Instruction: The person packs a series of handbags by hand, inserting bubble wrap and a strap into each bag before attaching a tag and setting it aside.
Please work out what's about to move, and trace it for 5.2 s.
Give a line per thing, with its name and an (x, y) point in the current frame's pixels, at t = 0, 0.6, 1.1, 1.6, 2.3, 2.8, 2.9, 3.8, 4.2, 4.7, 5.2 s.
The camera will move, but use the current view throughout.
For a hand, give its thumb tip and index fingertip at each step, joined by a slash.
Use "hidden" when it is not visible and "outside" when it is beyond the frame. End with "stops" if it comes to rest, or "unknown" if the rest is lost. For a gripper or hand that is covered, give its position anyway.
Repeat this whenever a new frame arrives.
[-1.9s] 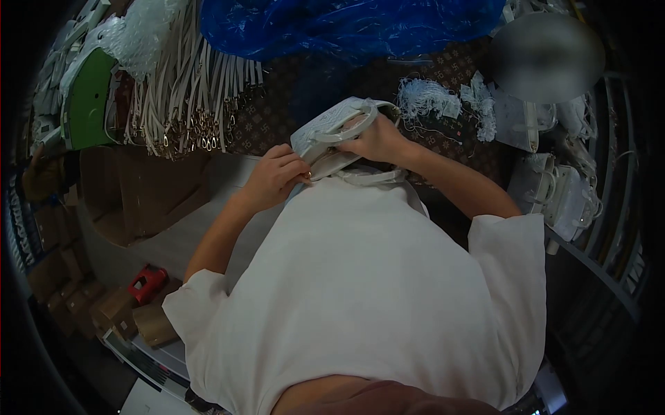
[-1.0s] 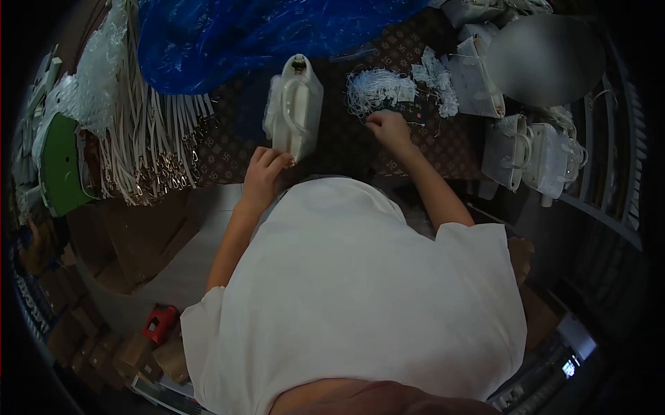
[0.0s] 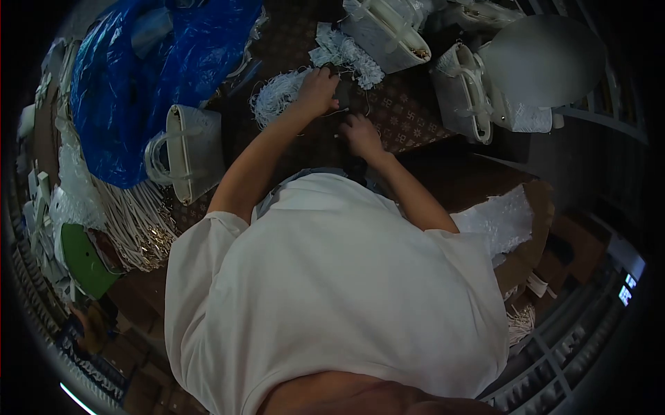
dark green hang tag: (293, 101) (300, 81) (263, 126) (232, 169) (186, 219) (186, 228) (189, 226) hidden hidden hidden hidden
white tag string: (340, 136) (353, 125) (316, 115) (275, 142) (201, 201) (200, 209) (202, 210) (188, 185) (186, 172) (207, 180) (197, 184)
left hand: (334, 100)/(335, 82) (302, 69)/(297, 63) (257, 110)/(259, 109) (246, 159)/(244, 155) (202, 210)/(196, 201) (198, 217)/(191, 209) (197, 214)/(190, 207) (175, 196)/(171, 193) (183, 182)/(179, 175) (214, 199)/(212, 196) (196, 193)/(201, 190)
right hand: (348, 134)/(343, 128) (374, 141)/(372, 137) (344, 93)/(344, 93) (287, 137)/(287, 136) (204, 202)/(203, 202) (205, 215)/(205, 210) (206, 210)/(206, 205) (194, 181)/(198, 181) (183, 169)/(185, 166) (213, 161)/(217, 158) (210, 193)/(202, 187)

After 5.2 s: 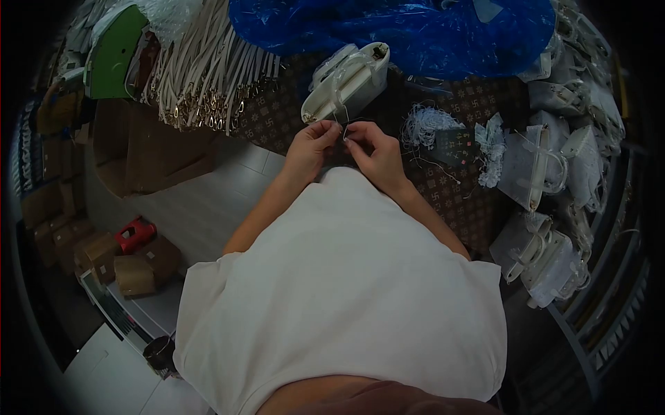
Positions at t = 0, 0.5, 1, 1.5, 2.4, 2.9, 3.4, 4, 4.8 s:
white handbag: (346, 84) (346, 84) (347, 85) (399, 78) (577, 60) stops
white handbag: hidden hidden hidden (488, 2) (488, 2) (491, 13) outside (326, 144) (348, 150)
dark green hang tag: hidden hidden (352, 125) (389, 103) hidden hidden hidden hidden hidden
left hand: (335, 127)/(339, 129) (342, 128)/(347, 130) (340, 131)/(344, 133) (318, 132)/(321, 131) (325, 99)/(325, 100) (373, 71)/(371, 66) (246, 25)/(241, 3) (309, 143)/(319, 133) (322, 160)/(330, 112)
right hand: (350, 143)/(350, 131) (352, 135)/(354, 128) (367, 106)/(368, 94) (438, 98)/(446, 88) (595, 60)/(604, 70) (459, 20)/(463, 23) outside (364, 95)/(358, 91) (447, 149)/(464, 146)

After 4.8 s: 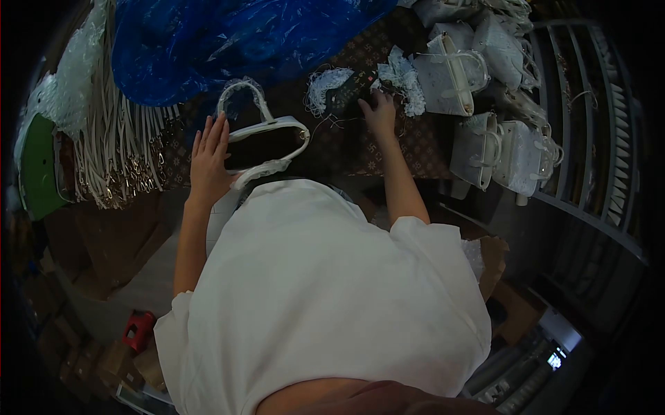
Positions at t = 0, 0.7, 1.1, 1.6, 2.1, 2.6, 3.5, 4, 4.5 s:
white handbag: (262, 144) (263, 143) (273, 139) (273, 135) (255, 122) (264, 114) (257, 108) (259, 106) (257, 116)
small white desiccant packet: hidden (394, 54) (342, 78) hidden hidden hidden hidden hidden hidden
large blue plastic bag: (239, 39) (239, 39) (239, 39) (239, 39) (239, 39) (239, 39) (205, 53) (245, 2) (245, 2)
coiled strap in clear pouch: hidden hidden hidden hidden hidden hidden (282, 3) (305, 12) (337, 28)
left hand: (246, 167)/(229, 119) (247, 168)/(230, 119) (260, 164)/(242, 110) (262, 163)/(238, 110) (246, 158)/(223, 102) (250, 149)/(243, 95) (242, 142)/(233, 93) (246, 142)/(235, 92) (238, 145)/(230, 98)
right hand: (360, 100)/(375, 89) (387, 71)/(388, 67) (352, 74)/(352, 71) (288, 43)/(284, 41) (328, 40)/(326, 38) outside outside (345, 2)/(340, 5) (369, 33)/(362, 36)

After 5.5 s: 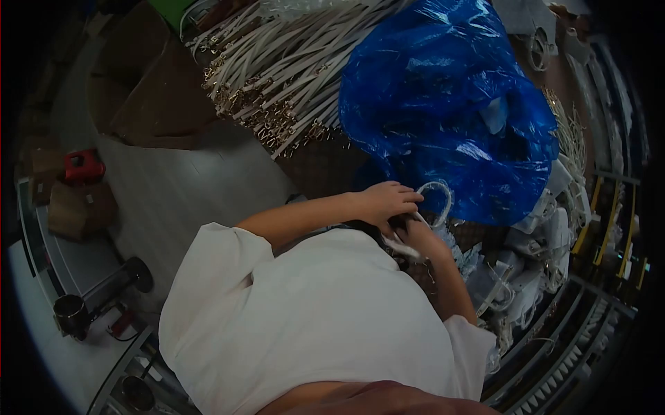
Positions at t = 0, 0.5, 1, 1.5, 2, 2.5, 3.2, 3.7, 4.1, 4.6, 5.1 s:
bubble wrap sheet: hidden outside (328, 33) (332, 119) (319, 132) (366, 95) (504, 214) (413, 235) hidden hidden hidden
left hand: (389, 234)/(415, 210) (344, 20)/(347, 9) (361, 105)/(354, 104) (330, 81)/(327, 75) (299, 111)/(277, 80) (314, 99)/(315, 70) (467, 261)/(506, 228) (389, 229)/(427, 197) (388, 237)/(417, 210) (393, 220)/(405, 213) (379, 219)/(384, 219)
right hand: (398, 230)/(395, 217) (408, 227)/(399, 222) (429, 166)/(441, 126) (358, 133)/(373, 129) (359, 148)/(372, 136) (437, 145)/(436, 112) (487, 221)/(507, 205) (423, 251)/(429, 242) (391, 224)/(397, 207) (377, 210)/(382, 198) (394, 219)/(386, 217)

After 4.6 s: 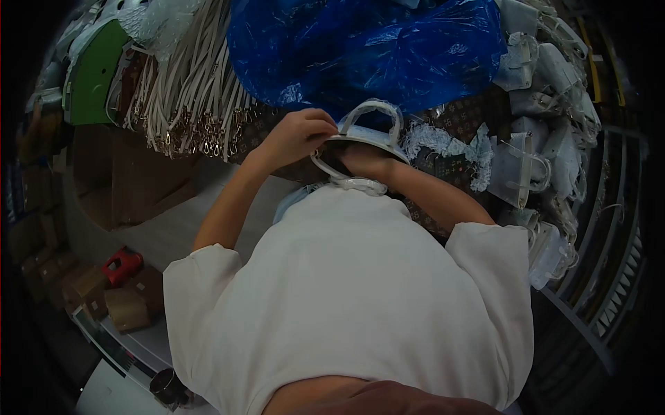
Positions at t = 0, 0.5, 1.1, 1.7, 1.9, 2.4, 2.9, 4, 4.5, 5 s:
white handbag: (362, 151) (364, 151) (367, 157) (354, 149) (349, 142) (356, 137) (354, 144) (320, 156) (333, 146) (338, 148)
white tag string: hidden hidden hidden hidden hidden hidden hidden (422, 211) (429, 206) (474, 218)
left hand: (328, 149)/(337, 134) (324, 156)/(330, 153) (326, 173)/(331, 166) (318, 187)/(318, 181) (326, 187)/(324, 180) (342, 182)/(337, 176) (339, 195)/(340, 188) (309, 202)/(322, 189) (359, 152)/(363, 146) (462, 175)/(464, 167)
right hand: (330, 148)/(327, 134) (345, 147)/(341, 149) (333, 177)/(330, 170) (343, 164)/(348, 160) (364, 137)/(367, 135) (363, 138)/(365, 137) (377, 108)/(383, 107) (431, 216)/(431, 213) (430, 208)/(433, 204) (476, 223)/(473, 222)

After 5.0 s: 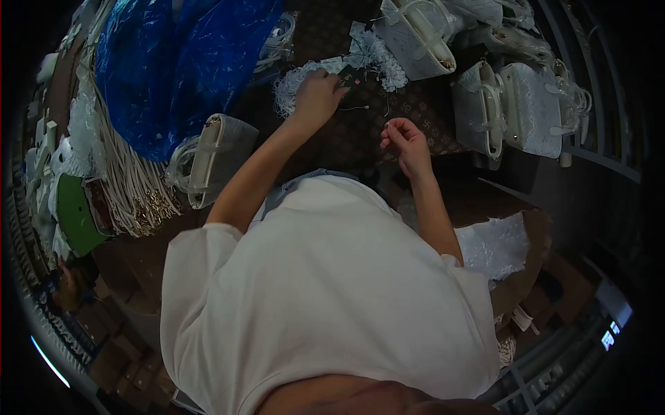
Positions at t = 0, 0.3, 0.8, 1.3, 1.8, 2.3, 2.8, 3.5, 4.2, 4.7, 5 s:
dark green hang tag: (326, 91) (329, 86) (301, 122) (253, 153) (230, 171) (233, 179) (225, 168) hidden hidden hidden hidden
white tag string: (387, 121) (395, 142) (312, 106) (240, 146) (213, 175) (215, 191) (210, 188) (202, 181) (224, 184) (216, 195) (215, 197)
left hand: (341, 88)/(336, 80) (336, 86)/(328, 74) (302, 123)/(303, 109) (240, 170)/(238, 150) (215, 195)/(209, 175) (209, 197)/(207, 190) (198, 188)/(191, 190) (201, 192)/(197, 183) (225, 205)/(226, 204) (215, 202)/(219, 197) (217, 202)/(222, 196)
right hand: (391, 125)/(389, 126) (395, 141)/(393, 144) (315, 108)/(319, 106) (248, 150)/(248, 150) (215, 175)/(214, 175) (217, 192)/(220, 187) (214, 189)/(204, 174) (201, 183)/(206, 178) (238, 178)/(242, 171) (222, 201)/(222, 199) (219, 205)/(219, 201)

